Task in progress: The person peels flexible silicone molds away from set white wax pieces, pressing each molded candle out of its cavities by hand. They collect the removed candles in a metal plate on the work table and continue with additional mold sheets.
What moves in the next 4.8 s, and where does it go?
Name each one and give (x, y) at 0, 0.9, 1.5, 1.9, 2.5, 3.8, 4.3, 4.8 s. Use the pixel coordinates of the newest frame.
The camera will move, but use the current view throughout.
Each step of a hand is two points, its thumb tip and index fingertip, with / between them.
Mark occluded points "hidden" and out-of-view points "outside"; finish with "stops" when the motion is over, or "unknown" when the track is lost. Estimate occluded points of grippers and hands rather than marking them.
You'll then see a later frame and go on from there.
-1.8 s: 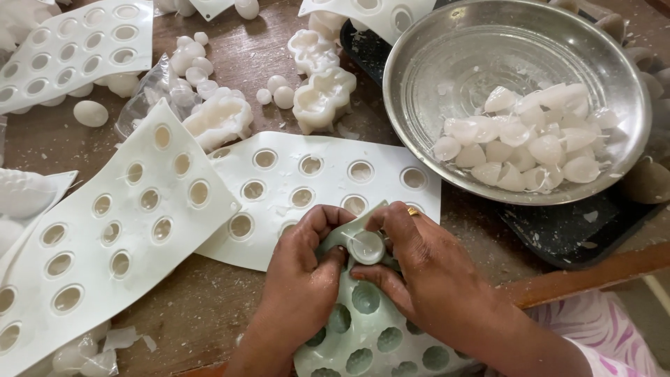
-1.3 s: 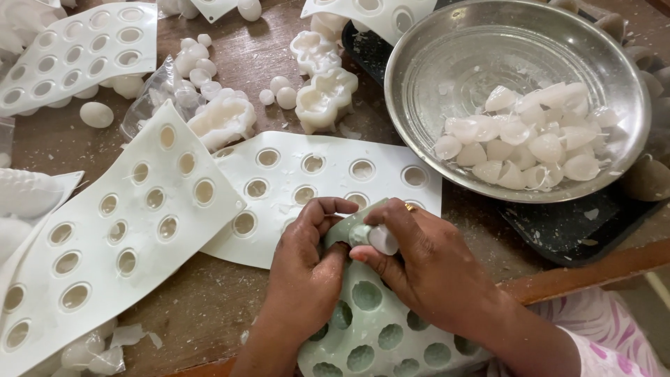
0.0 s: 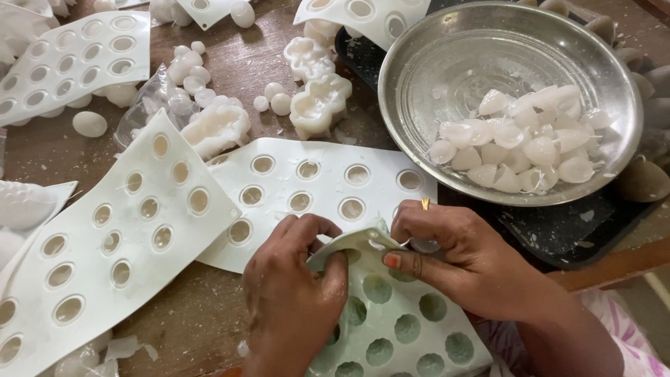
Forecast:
green silicone mold: (396, 330) (373, 334) (377, 332) (376, 335) (385, 338) (384, 349) (354, 305) (341, 293)
small white wax candle: (424, 244) (400, 243) (390, 243) (396, 242) hidden hidden hidden hidden
left hand: (347, 251)/(336, 233) (347, 240)/(359, 235) (339, 233)/(355, 232) (341, 232)/(353, 233) (337, 234)/(340, 234) (359, 257)/(343, 247) (289, 219)/(263, 184) (268, 151)/(237, 74)
right hand: (388, 264)/(414, 257) (352, 288)/(379, 217) (350, 263)/(362, 212) (350, 264)/(359, 214) (436, 169)/(432, 127) (398, 292)/(397, 254) (365, 190)/(360, 188) (329, 196)/(338, 157)

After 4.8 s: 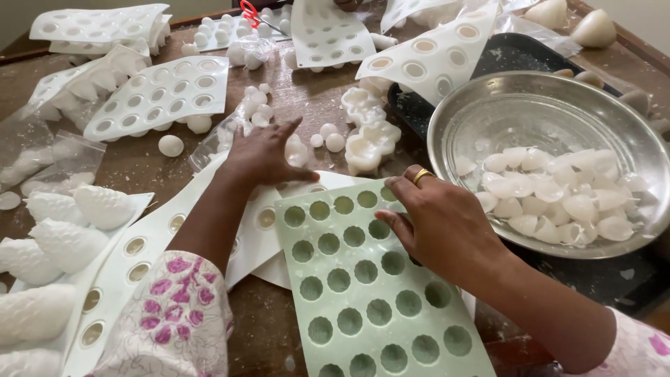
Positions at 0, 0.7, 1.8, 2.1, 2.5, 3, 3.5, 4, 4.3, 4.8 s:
green silicone mold: (377, 309) (364, 284) stops
handful of white wax candles: (328, 139) (328, 139) (335, 95) (482, 105) (513, 154) hidden hidden hidden hidden hidden
handful of white wax candles: (254, 108) (254, 108) (254, 108) (254, 108) (254, 108) (254, 108) (213, 125) (226, 124) (280, 93) (525, 127)
small clear plastic bag: (215, 143) (211, 153) (224, 154) stops
left hand: (318, 175)/(299, 108) (270, 176)/(254, 187) (334, 116)/(327, 88) (478, 131)/(463, 86) (314, 102)/(304, 76) (189, 159)/(165, 133) (212, 169)/(215, 138) (245, 158)/(243, 120) (286, 141)/(292, 83) (530, 172)/(529, 89)
right hand: (380, 218)/(389, 185) (317, 147)/(311, 124) (332, 108)/(338, 87) (475, 121)/(469, 94) (444, 100)/(447, 73) (267, 137)/(252, 87) (263, 143)/(233, 117) (260, 150)/(241, 122) (288, 133)/(283, 94) (510, 173)/(511, 122)

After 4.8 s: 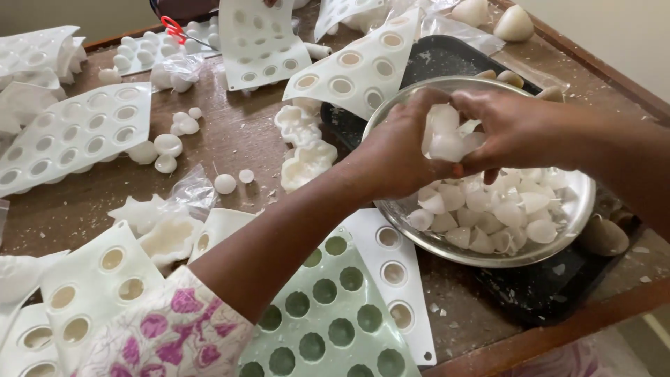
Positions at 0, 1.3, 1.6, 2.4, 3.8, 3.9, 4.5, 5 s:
white silicone mold with round cavities: (94, 298) (94, 298) (94, 298) (94, 298) (94, 298) (94, 298) (94, 298) (44, 336)
handful of white wax candles: (170, 139) (159, 164) (175, 145) (197, 151) (333, 137) (345, 137) (408, 197) hidden
left hand: (460, 177)/(446, 94) (178, 190)/(137, 161) (188, 170)/(166, 133) (196, 182)/(193, 145) (342, 159)/(336, 121) (365, 153)/(347, 117) (170, 364)/(179, 302) (117, 354)/(141, 305)
right hand: (445, 178)/(441, 125) (196, 151)/(197, 151) (203, 107)/(177, 103) (237, 117)/(206, 107) (353, 153)/(339, 128) (362, 155)/(348, 122) (419, 200)/(390, 165) (450, 245)/(428, 192)

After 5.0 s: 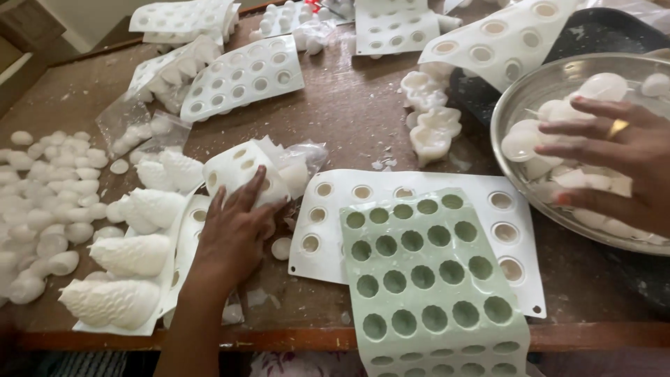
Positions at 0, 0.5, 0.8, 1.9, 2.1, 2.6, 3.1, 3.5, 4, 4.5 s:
white silicone mold with round cavities: (225, 204) (210, 205) (215, 208) (224, 212) (227, 216) (233, 223) stops
white cone candle with wick: (282, 248) (282, 248) (282, 248) (325, 168) (429, 176) (597, 199) outside outside outside outside
large white cone candle with wick: hidden (266, 233) (266, 233) (277, 223) (284, 232) (430, 218) (592, 217) (637, 167) (611, 146) (561, 81)
left hand: (264, 229)/(282, 200) (261, 250)/(272, 212) (263, 226)/(270, 214) (278, 239)/(275, 210) (298, 236)/(276, 222) (434, 241)/(418, 203) (591, 249)/(572, 197) (639, 200)/(611, 151) (612, 173)/(592, 127) (554, 97)/(540, 63)

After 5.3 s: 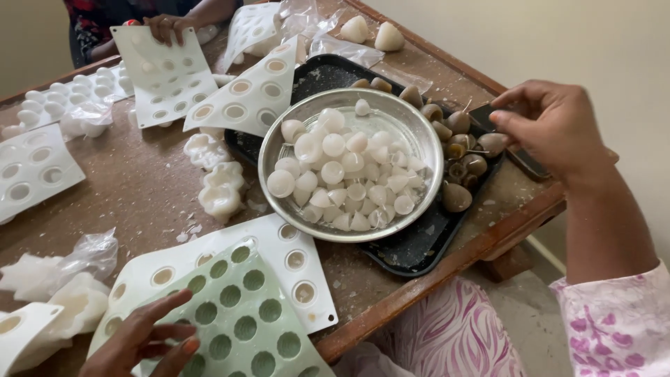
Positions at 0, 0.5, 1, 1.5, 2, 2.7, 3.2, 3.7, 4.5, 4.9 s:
green silicone mold: (230, 340) (230, 340) (230, 340) (241, 339) (251, 349) (229, 346) (154, 226) (136, 129) stops
white silicone mold with round cavities: (241, 251) (241, 251) (241, 251) (241, 251) (241, 251) (241, 251) (241, 251) (241, 251) (217, 296) (208, 291)
left hand: (190, 338)/(185, 296) (197, 367)/(189, 321) (168, 362)/(159, 325) (166, 339)/(142, 308) (159, 325)/(126, 297) (152, 336)/(131, 327) (62, 363)/(99, 320) (112, 343)/(124, 318) (181, 331)/(101, 308) (137, 350)/(116, 312)
right hand: (487, 132)/(484, 120) (330, 218)/(315, 176) (315, 211)/(304, 182) (279, 305)/(280, 275) (278, 275)/(276, 255) (263, 345)/(269, 298) (130, 162)/(135, 138) (191, 267)/(194, 247) (307, 296)/(310, 243) (318, 320)/(284, 284)

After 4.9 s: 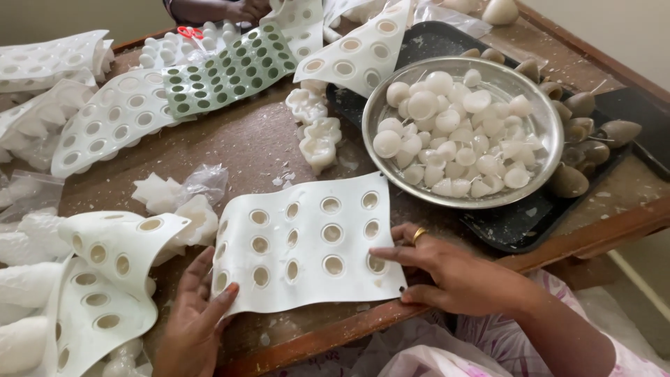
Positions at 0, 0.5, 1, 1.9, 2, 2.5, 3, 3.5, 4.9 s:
white silicone mold with round cavities: (304, 243) (287, 243) (434, 96) (356, 142) (301, 203) (308, 253) (308, 261) (311, 268) (295, 258)
left hand: (234, 287)/(211, 253) (214, 280)/(211, 232) (289, 46)/(288, 67) (197, 156)/(205, 146) (160, 192)/(168, 183) (207, 284)/(220, 283) (362, 284)/(352, 241) (339, 302)/(348, 271) (354, 268)/(355, 240)
right hand: (401, 287)/(368, 249) (394, 265)/(392, 251) (589, 34)/(563, 6) (520, 118)/(497, 85) (458, 178)/(446, 152) (435, 284)/(413, 279) (407, 260)/(410, 242) (406, 237)/(399, 224) (371, 262)/(350, 202)

